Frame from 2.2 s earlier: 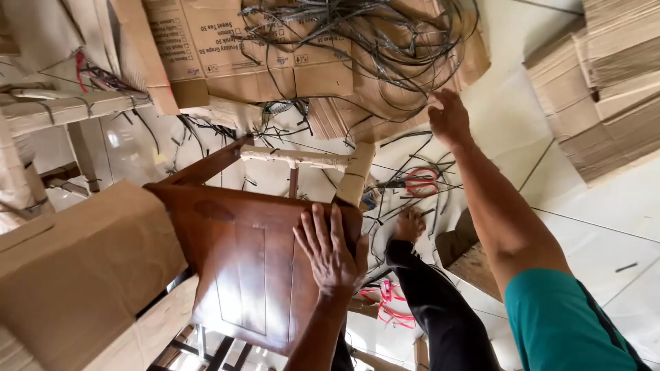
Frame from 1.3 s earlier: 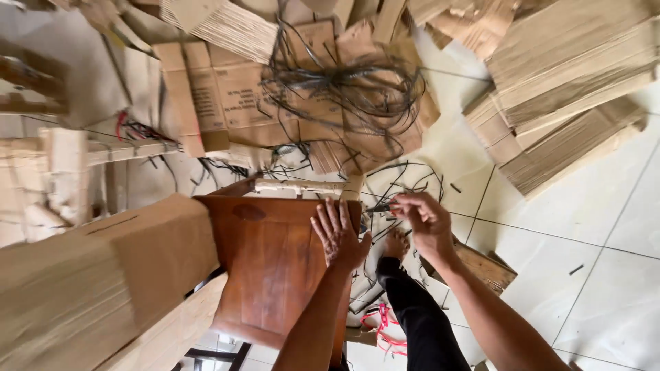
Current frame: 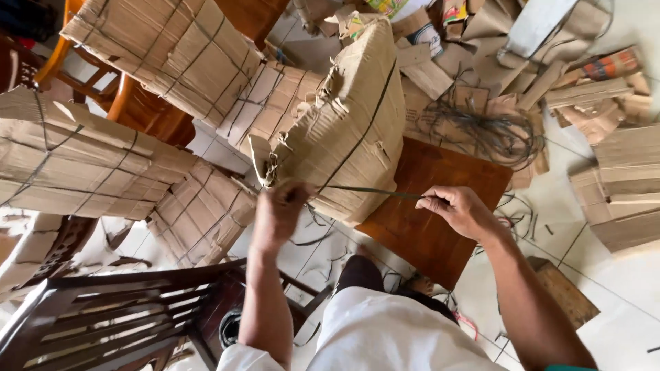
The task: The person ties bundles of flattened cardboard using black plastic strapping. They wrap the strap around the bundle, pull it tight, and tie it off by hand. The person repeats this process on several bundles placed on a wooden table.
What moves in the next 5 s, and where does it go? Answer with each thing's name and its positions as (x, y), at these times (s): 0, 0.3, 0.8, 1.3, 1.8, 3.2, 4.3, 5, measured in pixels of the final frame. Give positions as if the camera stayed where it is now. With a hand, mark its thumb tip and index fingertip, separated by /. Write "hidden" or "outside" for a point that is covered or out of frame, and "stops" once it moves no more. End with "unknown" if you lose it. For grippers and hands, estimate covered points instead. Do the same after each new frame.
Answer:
black plastic strap: (361, 190) (321, 181) (354, 93) (402, 90) (384, 180) (329, 222) (310, 219) (321, 254)
left hand: (308, 190)/(314, 193) (254, 186)/(254, 195) (204, 40)/(212, 38) (316, 79)/(318, 92) (311, 186)/(320, 183) (324, 227)/(325, 233) (315, 225)/(322, 235) (329, 220)/(333, 227)
right hand: (421, 200)/(418, 207) (397, 175)/(397, 189) (424, 130)/(418, 143) (423, 91)/(416, 91) (379, 178)/(371, 178) (347, 221)/(339, 224) (387, 188)/(378, 177) (324, 255)/(322, 258)

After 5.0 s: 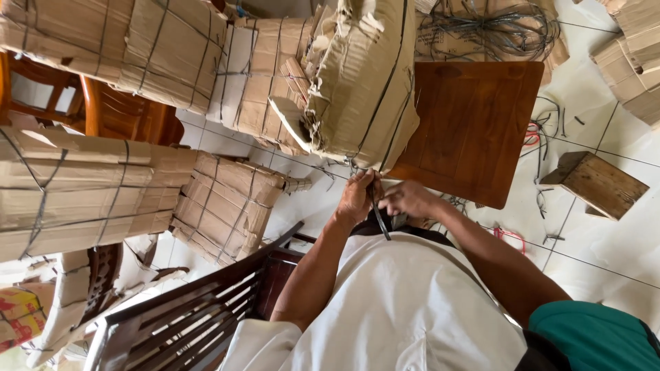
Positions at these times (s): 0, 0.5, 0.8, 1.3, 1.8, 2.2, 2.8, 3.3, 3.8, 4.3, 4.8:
black plastic strap: (376, 206) (397, 143) (410, 113) (412, 92) (416, 76) (421, 73) (398, 130) (336, 161) (302, 148) (370, 176) (370, 135)
wooden chair with cardboard-wrapped backrest: (407, 103) (407, 103) (407, 103) (407, 103) (407, 103) (407, 103) (407, 103) (447, 77) (457, 84) (429, 98) (407, 103)
left hand: (372, 169)/(378, 176) (375, 169)/(382, 177) (376, 168)/(384, 175) (380, 164)/(391, 166) (380, 159)/(391, 164) (386, 168)/(396, 176) (388, 177)/(391, 188) (332, 193)/(339, 189) (294, 185)/(302, 182) (380, 208)/(387, 202) (356, 192)/(340, 173)
right hand: (384, 206)/(382, 210) (410, 96)/(408, 99) (437, 46)/(427, 47) (413, 3)/(404, 0) outside outside (396, 134)/(389, 138) (369, 140)/(371, 138) (384, 150)/(388, 147) (381, 167)/(379, 165) (363, 169)/(358, 180)

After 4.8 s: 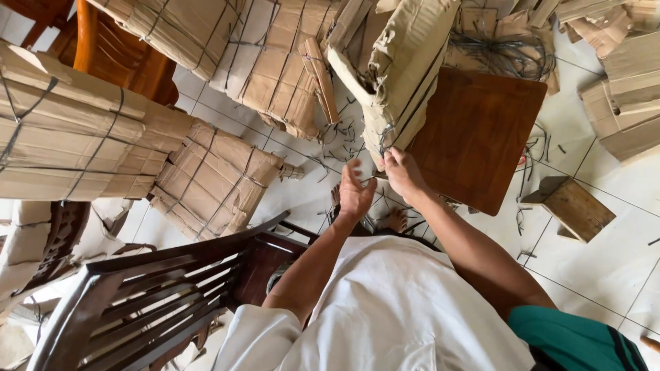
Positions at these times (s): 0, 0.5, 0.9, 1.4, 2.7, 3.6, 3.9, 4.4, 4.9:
black plastic strap: (402, 124) (400, 133) (398, 141) (400, 151) (403, 136) (410, 121) (405, 125) (417, 116) (422, 121)
left hand: (375, 181)/(360, 161) (390, 151)/(381, 146) (377, 169)/(359, 140) (360, 161)/(360, 164) (378, 166)/(377, 177) (373, 173)/(379, 181) (377, 171)/(383, 180) (377, 173)/(383, 180) (385, 177)/(389, 182)
right hand: (389, 157)/(382, 168) (388, 177)/(391, 179) (387, 181)/(388, 184) (388, 187)/(387, 190) (384, 187)/(381, 195) (447, 34)/(442, 35) (437, 22)/(432, 18) outside (452, 89)/(441, 89)

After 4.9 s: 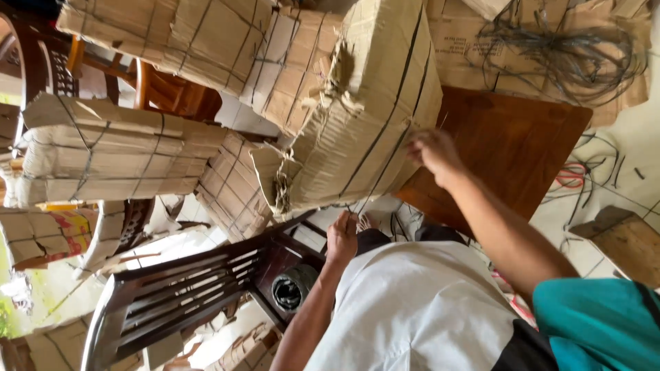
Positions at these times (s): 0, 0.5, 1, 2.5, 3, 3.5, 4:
black plastic strap: (390, 167) (379, 181) (365, 192) (360, 201) (356, 201) (349, 202) (348, 202)
left hand: (351, 218)/(356, 222) (357, 216)/(359, 221) (353, 222)/(358, 222) (354, 206)/(359, 217) (350, 210)/(347, 217) (351, 212)/(346, 214) (351, 213)/(350, 210)
right hand: (418, 140)/(410, 137) (356, 215)/(353, 211) (346, 216)/(346, 216) (376, 235)/(375, 236) (378, 215)/(370, 202) (355, 214)/(345, 210) (353, 215)/(356, 216)

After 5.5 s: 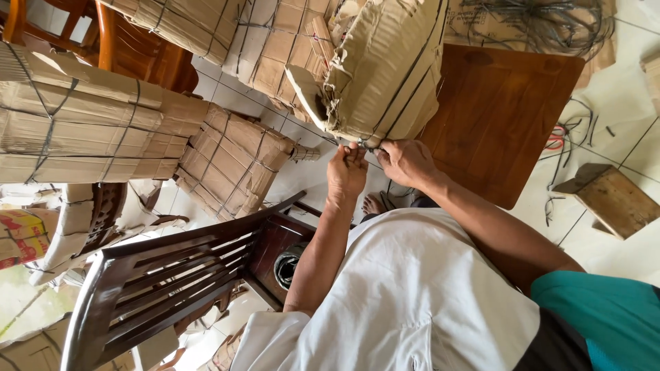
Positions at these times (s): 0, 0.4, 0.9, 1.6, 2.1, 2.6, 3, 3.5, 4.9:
left hand: (340, 145)/(348, 151) (337, 148)/(343, 151) (334, 133)/(340, 133) (361, 150)/(369, 157) (369, 158)/(377, 161) (377, 157)/(384, 156) (376, 163)/(379, 161) (374, 161)/(382, 159) (380, 171)/(377, 172)
right hand: (378, 151)/(388, 158) (375, 149)/(384, 155) (384, 152)/(405, 156) (409, 152)/(420, 158) (397, 164)/(404, 177) (386, 173)/(390, 180) (379, 180)/(387, 190) (377, 174)/(383, 184) (379, 192)/(381, 199)

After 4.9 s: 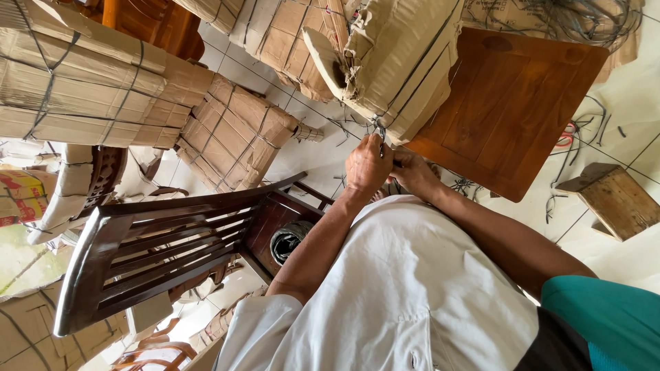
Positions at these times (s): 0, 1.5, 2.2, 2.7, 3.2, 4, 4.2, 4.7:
left hand: (385, 148)/(382, 148) (378, 142)/(384, 146) (375, 142)/(378, 141) (374, 140)/(376, 140) (383, 140)/(384, 143) (383, 140)/(385, 142) (383, 142)/(385, 143) (378, 145)/(382, 145)
right hand: (383, 169)/(384, 176) (380, 145)/(383, 159) (391, 139)/(386, 133) (386, 142)/(382, 136) (390, 140)/(387, 134) (392, 133)/(396, 133) (393, 139)/(400, 147) (395, 121)/(397, 133)

